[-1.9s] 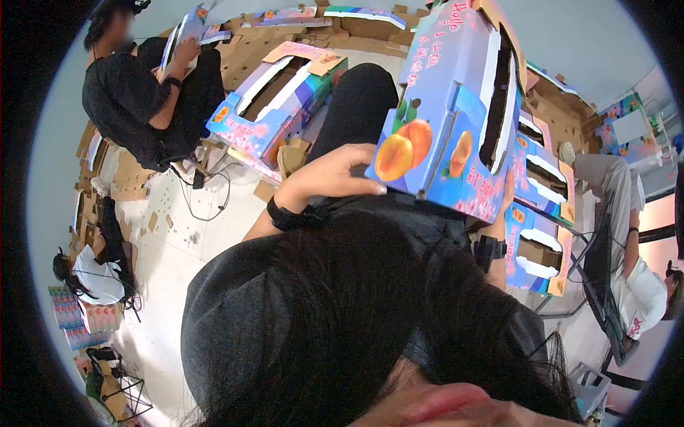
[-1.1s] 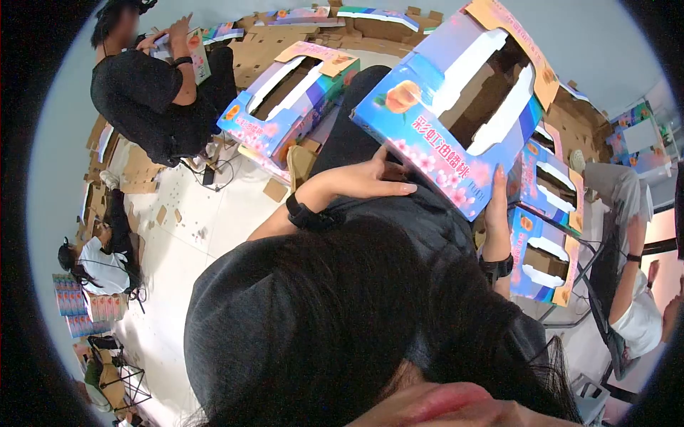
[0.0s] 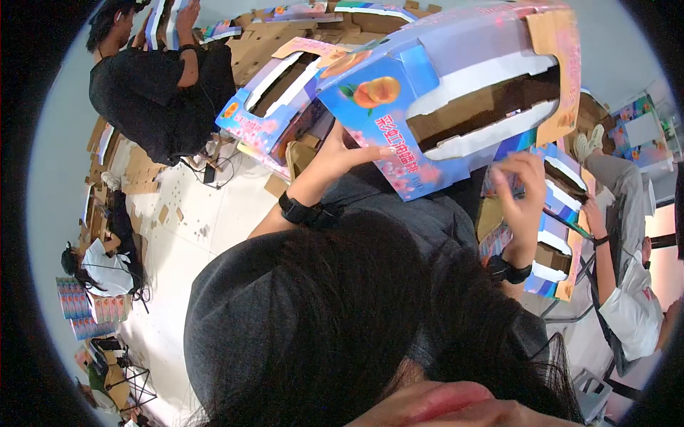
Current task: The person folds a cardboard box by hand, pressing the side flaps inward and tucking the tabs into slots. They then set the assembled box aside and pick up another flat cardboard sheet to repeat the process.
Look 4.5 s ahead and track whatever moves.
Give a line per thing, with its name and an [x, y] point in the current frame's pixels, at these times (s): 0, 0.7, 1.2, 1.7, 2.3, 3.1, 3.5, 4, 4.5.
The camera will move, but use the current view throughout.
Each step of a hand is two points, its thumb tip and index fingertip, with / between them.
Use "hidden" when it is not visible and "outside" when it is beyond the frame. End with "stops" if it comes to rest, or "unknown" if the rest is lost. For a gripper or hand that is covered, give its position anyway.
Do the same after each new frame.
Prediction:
colorful peach-print cardboard box: [454, 98] [458, 97] [435, 90] [464, 90] [544, 123] [558, 179] [528, 172] stops
colorful peach-print cardboard box: [549, 256] [549, 256] [549, 256] [549, 256] [549, 256] [549, 256] [549, 256] [540, 250] [570, 250]
left hand: [386, 153]/[372, 112] [385, 156]/[381, 126] [378, 135]/[372, 118] [349, 113]/[387, 126] [350, 111]/[391, 131] [371, 115]/[401, 141] stops
right hand: [494, 173]/[503, 164] [403, 175]/[422, 153] [391, 192]/[401, 122] [427, 169]/[441, 107] [526, 152]/[545, 119] [518, 184]/[531, 168] [536, 192]/[545, 189] [503, 246]/[531, 241] [527, 241]/[561, 245]

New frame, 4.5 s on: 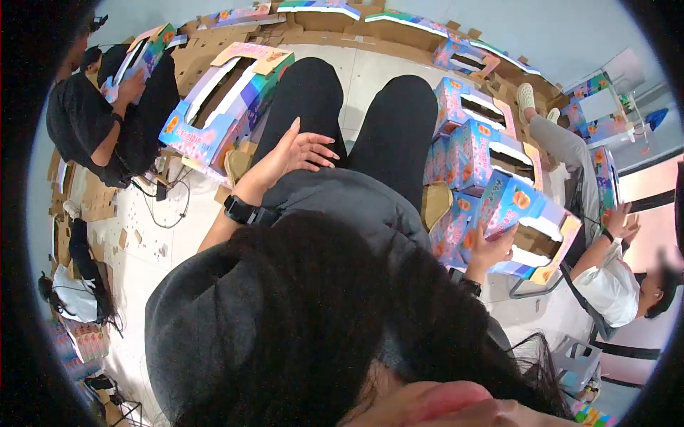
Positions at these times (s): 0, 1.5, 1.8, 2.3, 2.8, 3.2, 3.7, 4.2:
colorful peach-print cardboard box: [524, 227] [511, 155] [511, 153] [518, 155] stops
colorful peach-print cardboard box: [141, 62] [141, 62] [141, 62] [141, 62] [141, 62] [215, 71] [220, 66] [226, 62]
left hand: [297, 118]/[332, 142] [302, 122]/[331, 144] [301, 122]/[331, 143] [300, 123]/[330, 143] [298, 125]/[318, 131] [229, 82]/[211, 58] [231, 100]/[208, 69] [232, 96]/[207, 69]
right hand: [479, 223]/[517, 223] [484, 172]/[512, 162] [482, 161]/[510, 157] [495, 163]/[516, 160] [462, 189]/[462, 203] [440, 166]/[451, 181] [431, 174]/[440, 183] [429, 172]/[437, 181]

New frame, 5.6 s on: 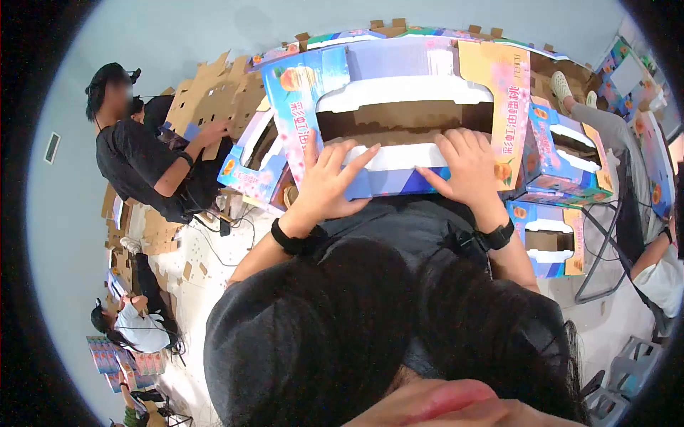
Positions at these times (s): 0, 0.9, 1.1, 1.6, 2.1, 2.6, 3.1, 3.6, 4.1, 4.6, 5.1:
colorful peach-print cardboard box: [398, 117] [394, 126] [393, 127] [373, 138] [368, 131] [380, 124] [390, 125] [385, 129] [393, 133] [402, 130] [408, 129]
left hand: [367, 195]/[377, 148] [394, 194]/[397, 158] [394, 194]/[401, 174] [395, 219]/[401, 193] [334, 160]/[401, 149] [323, 149]/[355, 109] [331, 138]/[364, 103] [322, 134]/[368, 111] [440, 211]/[457, 173] [462, 190]/[473, 165] [456, 183]/[476, 165]
right hand: [426, 162]/[443, 148] [448, 161]/[458, 146] [500, 148]/[523, 126] [517, 162]/[538, 139] [524, 172]/[545, 147] [513, 181]/[537, 153] [520, 183]/[543, 153] [502, 173]/[537, 147] [493, 177]/[529, 153] [496, 182]/[531, 156] [497, 181]/[532, 154]

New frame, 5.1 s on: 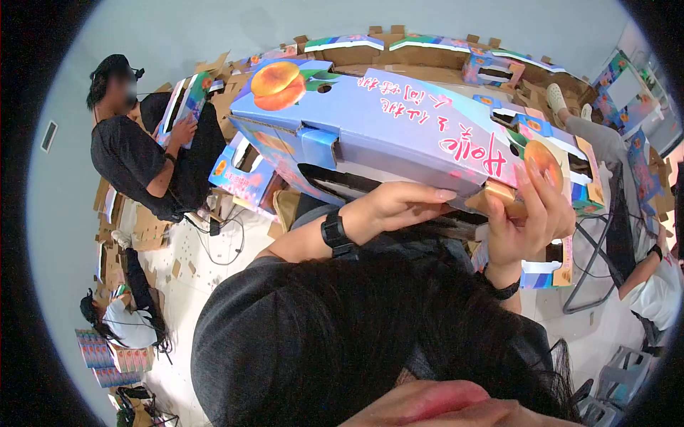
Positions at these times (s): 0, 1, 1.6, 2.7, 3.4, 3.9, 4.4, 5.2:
colorful peach-print cardboard box: [393, 144] [394, 143] [394, 139] [410, 127] [404, 136] [406, 119] [409, 124] [408, 116]
left hand: [442, 195]/[463, 178] [446, 203]/[462, 178] [470, 221]/[475, 186] [458, 199]/[486, 185] [393, 186]/[394, 157] [400, 141]/[397, 129] [388, 143]/[394, 121] [267, 164]/[275, 108]
right hand: [483, 195]/[519, 169] [490, 196]/[523, 170] [485, 195]/[522, 170] [512, 148]/[536, 135] [492, 99]/[508, 90] [415, 156]/[434, 131] [402, 189]/[431, 137] [435, 198]/[449, 138]

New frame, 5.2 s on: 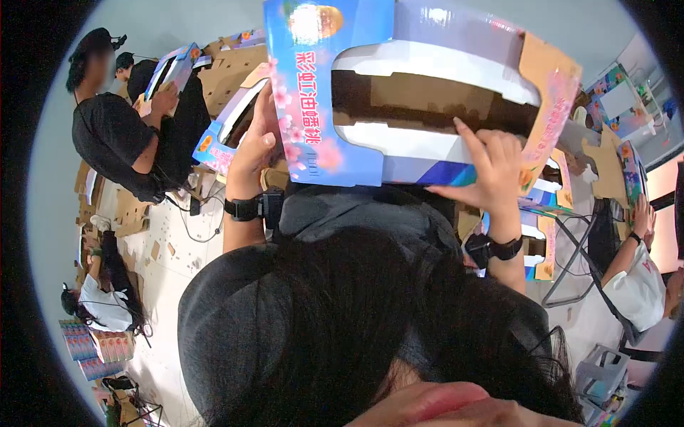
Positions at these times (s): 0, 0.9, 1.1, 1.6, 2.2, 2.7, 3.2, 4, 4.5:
colorful peach-print cardboard box: [422, 98] [447, 90] [469, 91] [468, 88] [436, 85] [435, 70] [579, 168] [526, 234] [526, 234]
left hand: [271, 135]/[277, 79] [382, 149]/[379, 103] [414, 190]/[415, 138] [419, 164]/[405, 105] [402, 160]/[398, 127] [365, 139]/[378, 113] [259, 102]/[297, 104] [263, 103]/[286, 112] [264, 109]/[285, 118]
right hand: [439, 183]/[460, 124] [527, 160]/[541, 112] [558, 145]/[555, 100] [480, 158]/[488, 132] [414, 169]/[429, 122] [420, 159]/[444, 118] [534, 210]/[566, 194] [492, 247]/[514, 240] [494, 245]/[518, 238]

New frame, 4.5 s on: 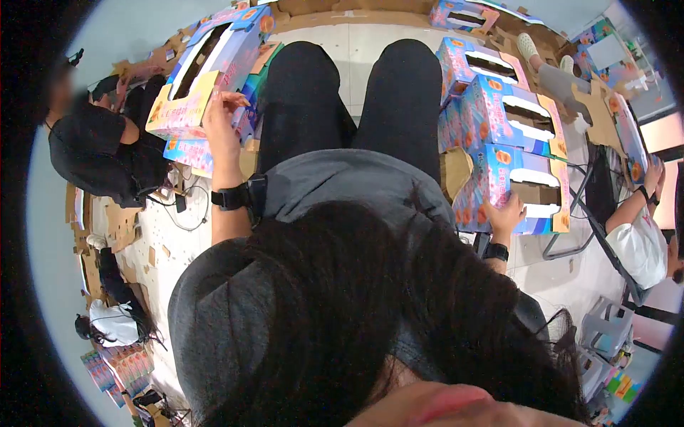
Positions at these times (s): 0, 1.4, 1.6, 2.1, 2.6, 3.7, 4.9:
colorful peach-print cardboard box: [211, 73] [211, 73] [211, 73] [207, 70] [210, 65] [348, 51] [385, 49]
left hand: [214, 93]/[238, 97] [220, 86]/[219, 86] [218, 89]/[198, 83] [226, 80]/[191, 73] [224, 85]/[188, 67] [339, 142]/[337, 65] [361, 180]/[377, 125]
right hand: [486, 200]/[512, 191] [457, 105]/[461, 95] [461, 96]/[460, 92] [447, 109]/[448, 105] [473, 122]/[474, 120] [403, 86]/[416, 42] [405, 111]/[428, 86]

